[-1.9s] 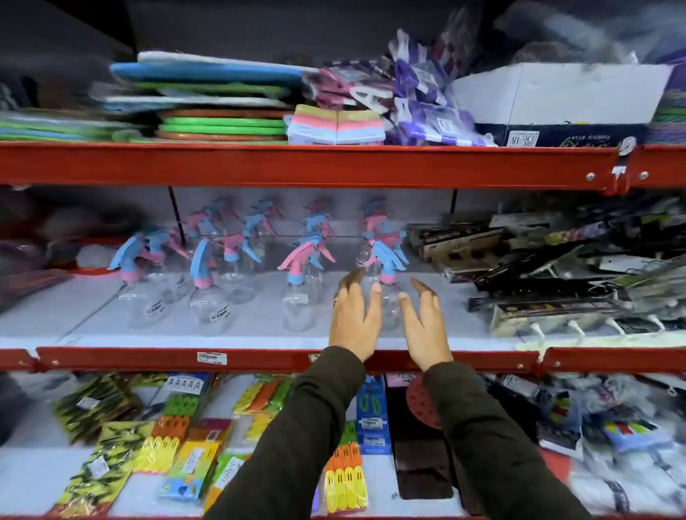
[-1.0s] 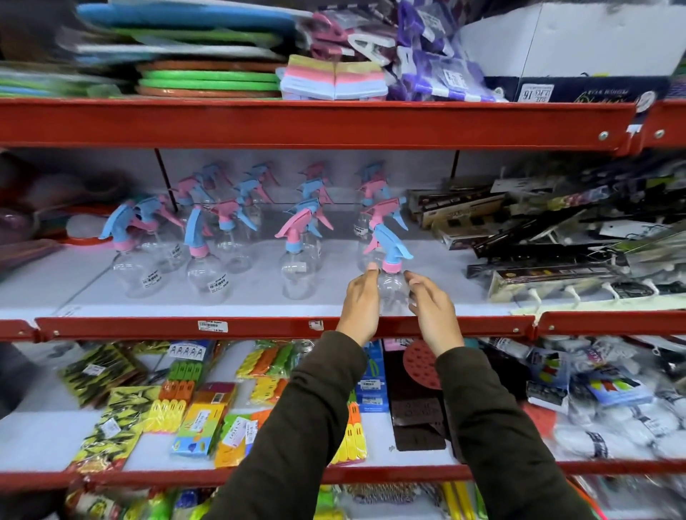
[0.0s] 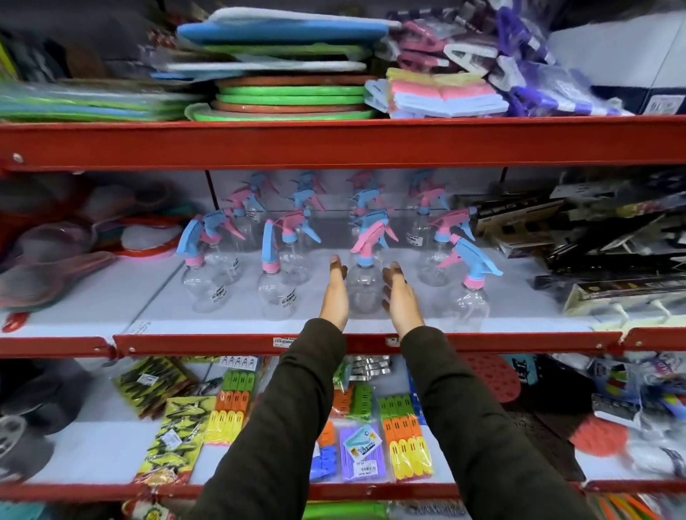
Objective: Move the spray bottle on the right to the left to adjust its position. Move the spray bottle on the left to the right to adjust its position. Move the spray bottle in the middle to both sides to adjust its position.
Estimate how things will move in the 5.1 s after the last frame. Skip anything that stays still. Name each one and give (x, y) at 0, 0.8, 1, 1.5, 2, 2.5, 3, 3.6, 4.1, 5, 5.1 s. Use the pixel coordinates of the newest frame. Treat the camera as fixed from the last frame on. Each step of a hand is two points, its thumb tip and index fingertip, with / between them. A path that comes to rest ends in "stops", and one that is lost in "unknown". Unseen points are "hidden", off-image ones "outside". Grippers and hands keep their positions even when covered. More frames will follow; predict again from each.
clear spray bottle with pink head: (364, 271) (375, 294) stops
clear spray bottle with blue head: (274, 277) (274, 277) (274, 277) (274, 277) (278, 284) (282, 294) stops
clear spray bottle with blue head: (199, 270) (199, 270) (199, 270) (199, 270) (199, 270) (199, 270) (199, 270) (188, 281) (185, 293) (177, 294) (176, 295)
left hand: (337, 257)/(348, 265) (348, 283)/(366, 278) (325, 294)/(331, 287) (224, 270)/(240, 269) (246, 270)/(282, 275) (251, 281)/(282, 287) (165, 289)/(177, 278) (150, 271)/(178, 279) (134, 286)/(168, 287) (140, 274)/(183, 278) (142, 275)/(183, 277)
right hand: (391, 264)/(382, 269) (400, 296)/(397, 288) (417, 311)/(403, 298) (302, 284)/(301, 280) (296, 284)/(284, 284) (296, 297)/(293, 290) (254, 308)/(245, 294) (197, 275)/(192, 276) (191, 291)/(200, 283) (165, 310)/(182, 298) (163, 311)/(180, 299)

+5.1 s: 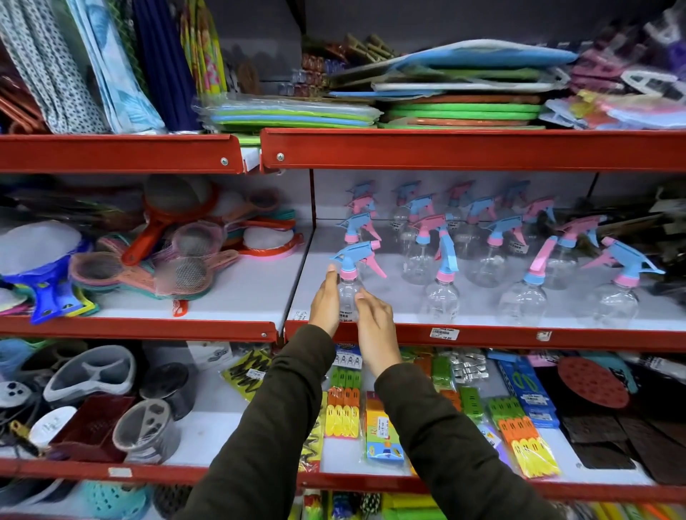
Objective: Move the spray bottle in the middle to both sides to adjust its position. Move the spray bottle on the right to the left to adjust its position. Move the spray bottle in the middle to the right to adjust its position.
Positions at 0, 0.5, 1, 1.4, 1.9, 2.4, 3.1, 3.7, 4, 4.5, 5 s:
left hand: (335, 263)/(351, 269) (326, 273)/(317, 261) (435, 280)/(430, 278) (437, 267)/(440, 274) (429, 273)/(428, 276) (436, 277)/(430, 276) (537, 291)/(523, 289) (528, 283)/(516, 285) (526, 281)/(513, 281) (593, 305)/(586, 293) (646, 290)/(597, 289)
right hand: (358, 296)/(356, 288) (429, 284)/(426, 270) (471, 270)/(450, 271) (477, 279)/(453, 284) (470, 290)/(456, 287) (470, 292)/(456, 287) (562, 288)/(540, 286) (565, 302)/(546, 299) (564, 297)/(546, 295) (655, 311)/(636, 305) (656, 296)/(634, 294)

